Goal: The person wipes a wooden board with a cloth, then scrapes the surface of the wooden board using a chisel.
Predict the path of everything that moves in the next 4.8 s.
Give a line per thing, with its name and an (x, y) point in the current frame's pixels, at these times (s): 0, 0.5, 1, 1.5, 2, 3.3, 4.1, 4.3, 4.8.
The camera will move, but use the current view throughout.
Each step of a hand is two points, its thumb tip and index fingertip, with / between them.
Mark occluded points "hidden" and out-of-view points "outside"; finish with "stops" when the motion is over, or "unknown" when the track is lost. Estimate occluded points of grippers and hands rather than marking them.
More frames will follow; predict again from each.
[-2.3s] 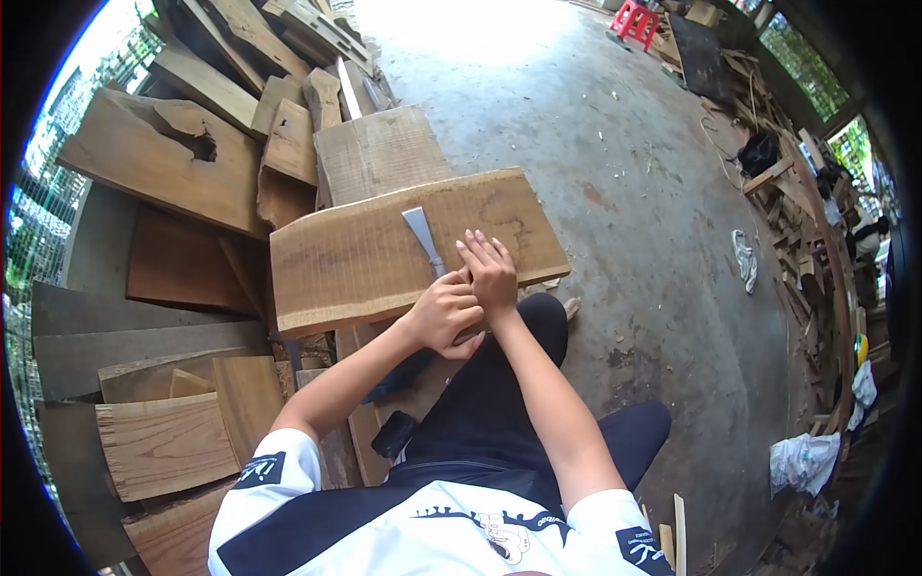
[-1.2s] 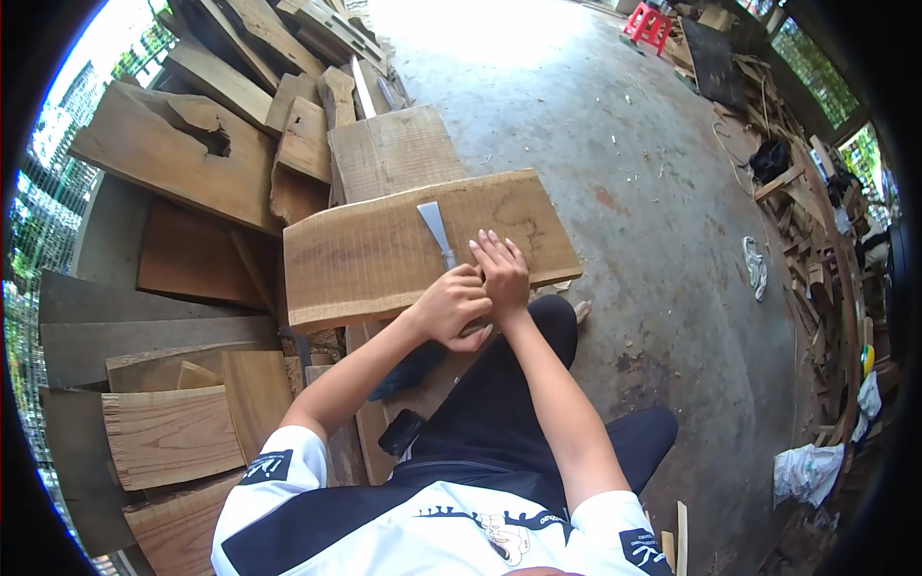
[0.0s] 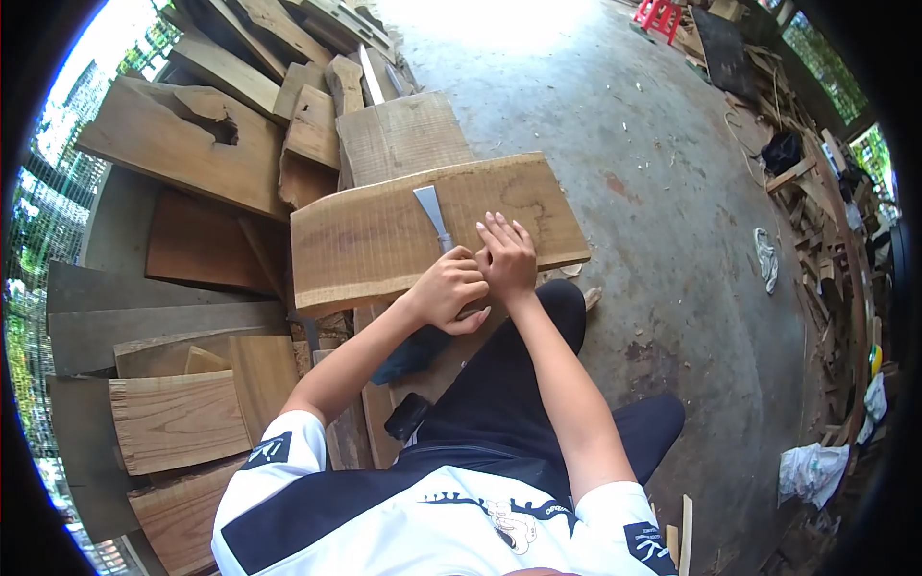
wide-bladed metal chisel: (444, 236) (441, 236) (439, 239) (440, 242) (450, 243) (468, 266) (460, 237) (463, 240) (457, 230)
left hand: (484, 314)/(469, 299) (481, 316)/(468, 300) (480, 320)/(465, 304) (480, 324)/(465, 309) (486, 325)/(471, 308) (502, 352)/(498, 332) (395, 192)/(378, 180) stops
right hand: (488, 244)/(480, 223) (486, 245)/(480, 224) (486, 245)/(481, 224) (486, 245)/(481, 224) (487, 245)/(480, 225) (488, 273)/(473, 290) (463, 257)/(466, 252) (463, 256)/(465, 281) (457, 248)/(459, 282)

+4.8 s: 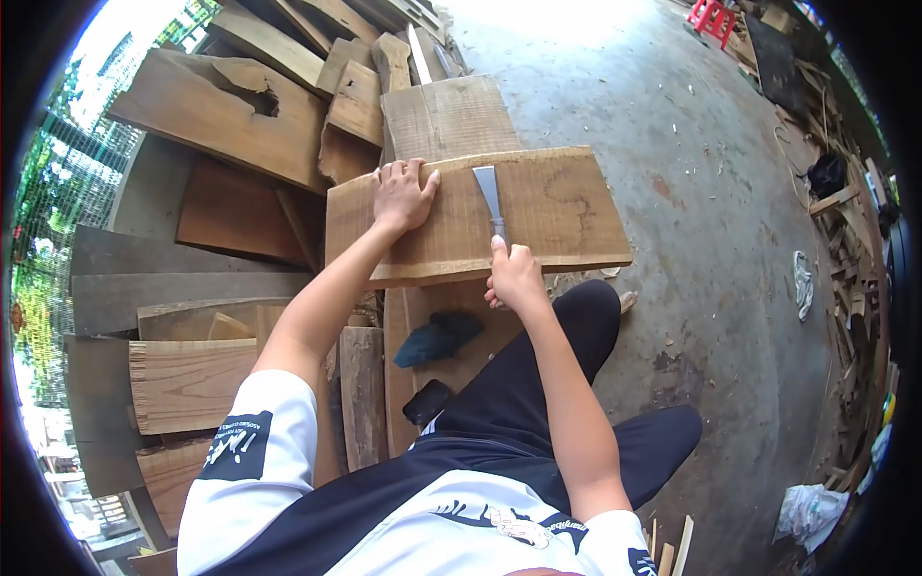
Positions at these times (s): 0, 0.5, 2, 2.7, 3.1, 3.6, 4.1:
wide-bladed metal chisel: (497, 220) (504, 238) (489, 250) (473, 250) (470, 251) (472, 250) (471, 231)
right hand: (495, 239)/(495, 275) (504, 255)/(502, 289) (485, 303)/(501, 261) (469, 303)/(484, 261) (469, 306)/(482, 263) (467, 299)/(484, 261) (473, 286)/(487, 244)

